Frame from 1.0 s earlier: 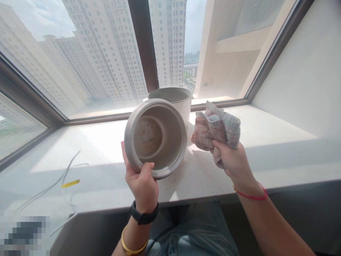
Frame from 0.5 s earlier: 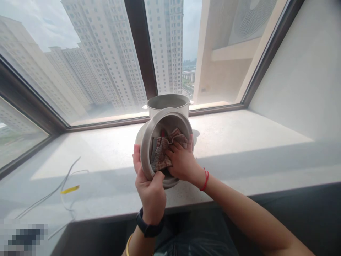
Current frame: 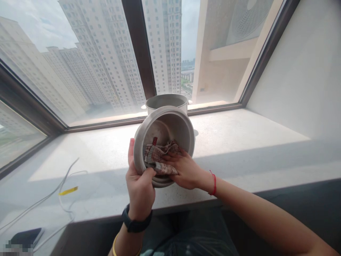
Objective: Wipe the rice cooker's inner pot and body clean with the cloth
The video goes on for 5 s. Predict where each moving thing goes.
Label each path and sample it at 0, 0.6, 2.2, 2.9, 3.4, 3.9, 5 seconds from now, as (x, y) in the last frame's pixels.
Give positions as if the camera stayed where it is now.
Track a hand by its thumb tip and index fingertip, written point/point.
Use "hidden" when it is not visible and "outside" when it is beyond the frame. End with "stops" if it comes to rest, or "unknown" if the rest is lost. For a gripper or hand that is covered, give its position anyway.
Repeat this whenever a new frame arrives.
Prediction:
patterned cloth: (161, 157) (162, 163) (158, 166) (167, 160) (170, 158) (169, 159) (172, 149)
left hand: (155, 167)/(141, 146) (142, 156)/(143, 135) unknown
right hand: (167, 175)/(155, 164) (165, 198)/(154, 167) (172, 188)/(152, 166) (182, 171)/(166, 163) (184, 167)/(169, 163) (183, 169)/(167, 163) (174, 158)/(172, 149)

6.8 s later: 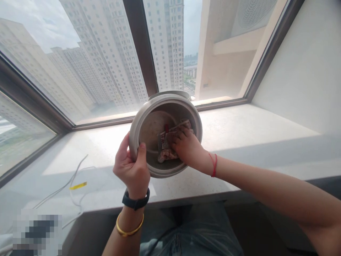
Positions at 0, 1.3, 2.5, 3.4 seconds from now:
metal inner pot: (166, 135) (160, 145) hidden (166, 151)
patterned cloth: (172, 141) (195, 124) (160, 137) (161, 122)
left hand: (145, 143)/(128, 133) (144, 150)/(131, 138) (164, 146)/(154, 147) (155, 134)/(152, 129)
right hand: (174, 146)/(171, 143) (187, 133)/(187, 125) (164, 156)/(164, 125) (159, 145)/(160, 129)

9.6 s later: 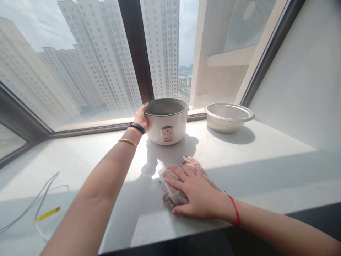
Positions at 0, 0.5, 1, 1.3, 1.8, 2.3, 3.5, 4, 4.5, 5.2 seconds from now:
white rice cooker body: hidden hidden (147, 127) (151, 139) (154, 140) (157, 141) (156, 145) (163, 143) (164, 147) (154, 142)
patterned cloth: (184, 183) (186, 176) (203, 132) (190, 136) (147, 157) (182, 119) (128, 164) (140, 155) (162, 140) (182, 126)
right hand: (173, 218)/(164, 181) (190, 188)/(176, 167) (201, 138)/(199, 122) (173, 152)/(167, 143) (142, 157)/(138, 159) (172, 133)/(172, 141) (122, 158)/(119, 145) (139, 140)/(132, 138) unknown

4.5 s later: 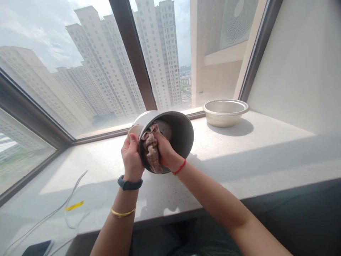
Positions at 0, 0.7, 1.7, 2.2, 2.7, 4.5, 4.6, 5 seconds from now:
white rice cooker body: (164, 140) (157, 138) (160, 136) (160, 138) (162, 135) (166, 133) (165, 134) (163, 135)
patterned cloth: (163, 135) (179, 123) (153, 141) (174, 127) (147, 143) hidden (199, 121) (182, 133)
left hand: (132, 131)/(138, 128) (125, 127)/(132, 126) (128, 123)/(134, 124) (128, 125)/(134, 125) (133, 125)/(137, 129) (137, 124)/(136, 132) (138, 128)/(137, 135) (138, 132)/(139, 136)

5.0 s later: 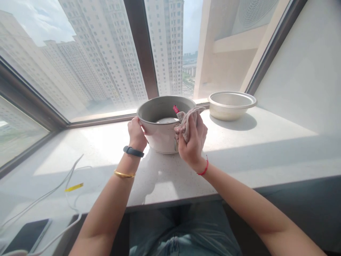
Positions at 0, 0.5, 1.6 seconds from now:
patterned cloth: (188, 122) (170, 147) hidden
right hand: (182, 132)/(189, 114) (153, 159)/(144, 152) (187, 112)/(190, 117)

